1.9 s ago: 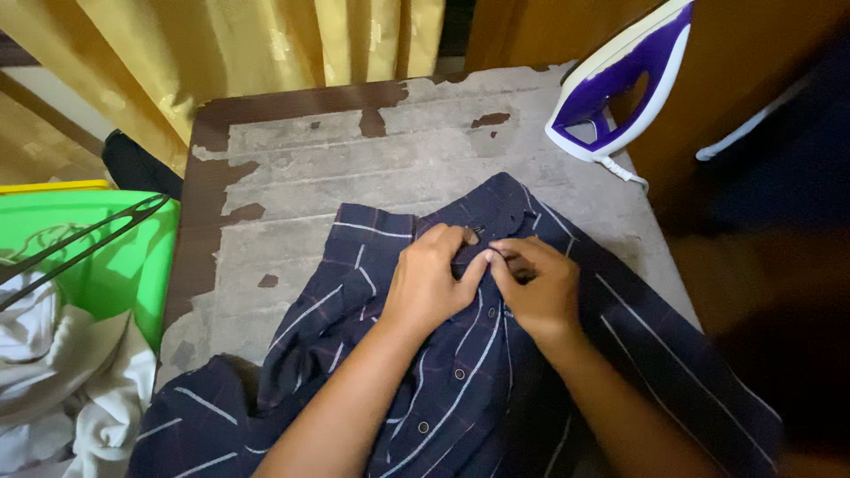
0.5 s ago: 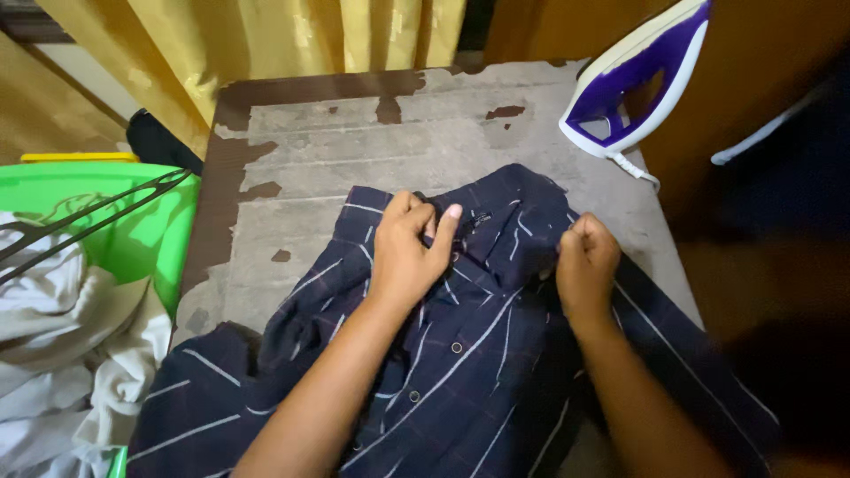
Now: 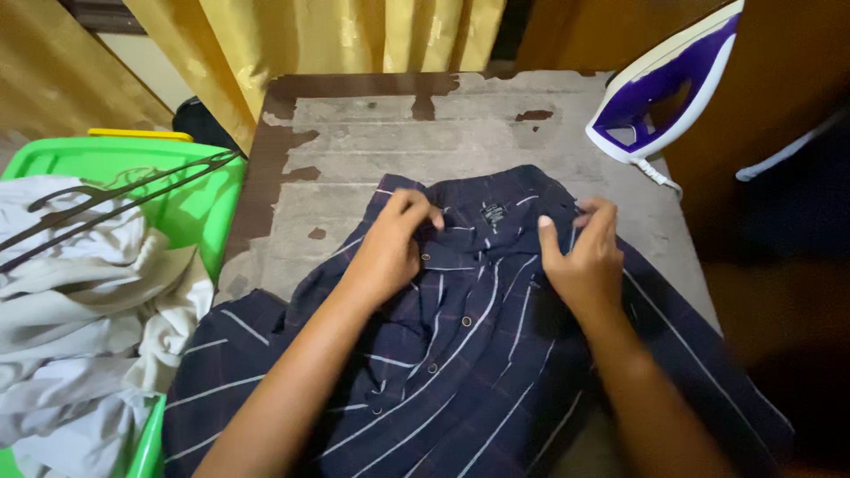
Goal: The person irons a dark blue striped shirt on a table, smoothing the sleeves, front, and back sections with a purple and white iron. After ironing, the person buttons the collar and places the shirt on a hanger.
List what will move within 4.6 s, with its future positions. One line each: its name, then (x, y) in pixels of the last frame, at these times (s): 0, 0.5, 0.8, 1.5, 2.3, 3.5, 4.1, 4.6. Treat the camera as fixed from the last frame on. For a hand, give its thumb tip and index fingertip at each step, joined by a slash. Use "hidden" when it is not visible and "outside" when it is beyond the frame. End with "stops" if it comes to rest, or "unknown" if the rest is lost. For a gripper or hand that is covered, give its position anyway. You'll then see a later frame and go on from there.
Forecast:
dark blue striped shirt: (467, 348) (466, 342) (464, 347) (442, 339) (442, 339) (442, 339) (469, 350) (457, 338)
dark grey plastic hanger: (96, 206) (96, 206) (96, 206) (96, 206) (46, 250) (439, 175) (660, 180) (653, 200)
left hand: (403, 244)/(435, 222) (423, 225)/(411, 171) (427, 236)/(445, 191) (275, 244)/(235, 208) (185, 216)/(183, 198) (457, 284)/(487, 268) (499, 228)/(490, 205) (424, 206)/(386, 174)
right hand: (551, 226)/(583, 214) (572, 216)/(591, 213) (573, 213)/(589, 218) (360, 256)/(380, 252) (323, 264)/(336, 265) (504, 184)/(511, 169) (652, 154)/(681, 169) (634, 164)/(673, 181)

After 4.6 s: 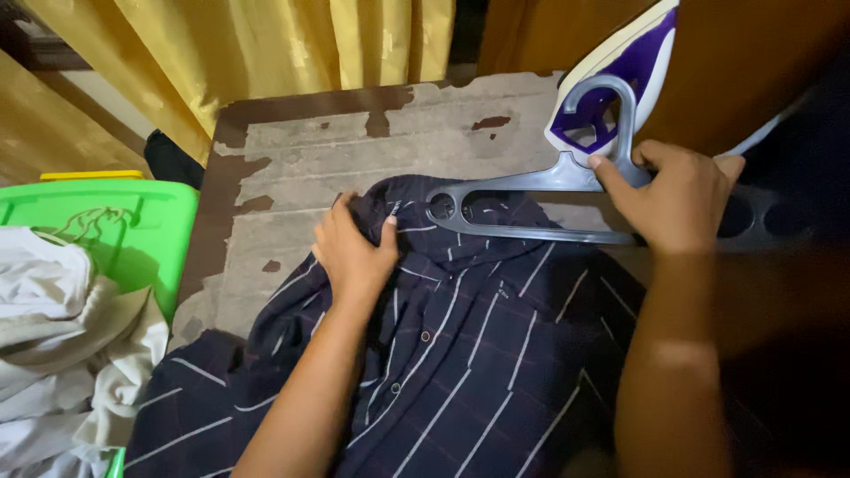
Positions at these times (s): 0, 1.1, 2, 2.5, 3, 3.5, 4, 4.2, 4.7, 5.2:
dark blue striped shirt: (436, 352) (442, 368) (445, 356) stops
dark grey plastic hanger: (611, 202) (474, 224) (437, 183) (433, 179) (440, 197) (438, 219) (438, 204) (439, 207) (438, 205) (431, 212)
left hand: (391, 220)/(350, 191) (467, 252)/(465, 240) (456, 222)/(449, 209) (454, 227)/(449, 214) (455, 245)/(450, 234) (446, 267)/(447, 255) (447, 258)/(445, 245) (444, 261)/(447, 253) (430, 241)/(449, 226) (420, 236)/(425, 199)
right hand: (595, 163)/(634, 177) (465, 201)/(476, 193) (536, 203)/(528, 185) (528, 229)/(523, 224) (600, 190)/(596, 179) (579, 193)/(570, 193) (602, 183)/(593, 184) (587, 171)/(577, 176) (511, 142)/(505, 119) (457, 227)/(466, 198)

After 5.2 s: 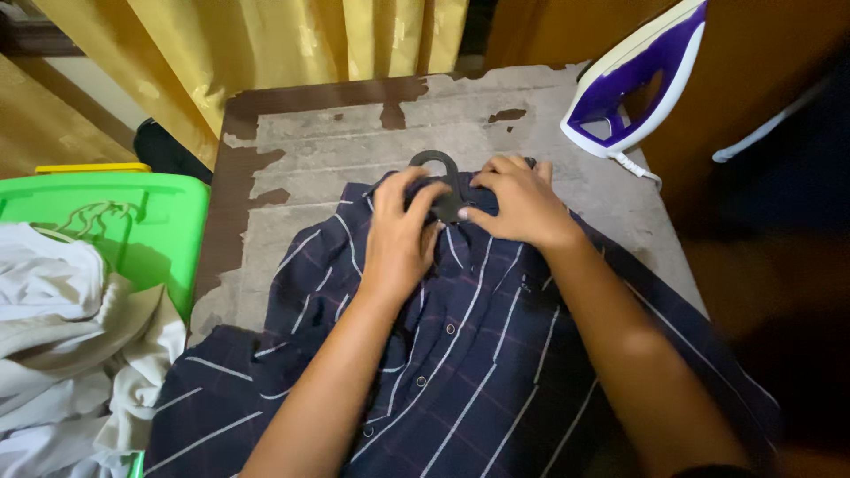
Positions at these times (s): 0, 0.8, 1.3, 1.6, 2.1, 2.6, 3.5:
dark blue striped shirt: (462, 343) (473, 345) (509, 385) (566, 388) (659, 352) outside outside
dark grey plastic hanger: (449, 202) (556, 198) (635, 243) (733, 240) outside outside hidden
left hand: (436, 226)/(442, 189) (400, 185)/(403, 171) (380, 173)/(392, 163) (502, 183)/(498, 162) (649, 84)/(646, 72) outside outside
right hand: (469, 218)/(477, 189) (562, 221)/(590, 195) (651, 261)/(648, 246) (769, 264)/(811, 234) outside unknown

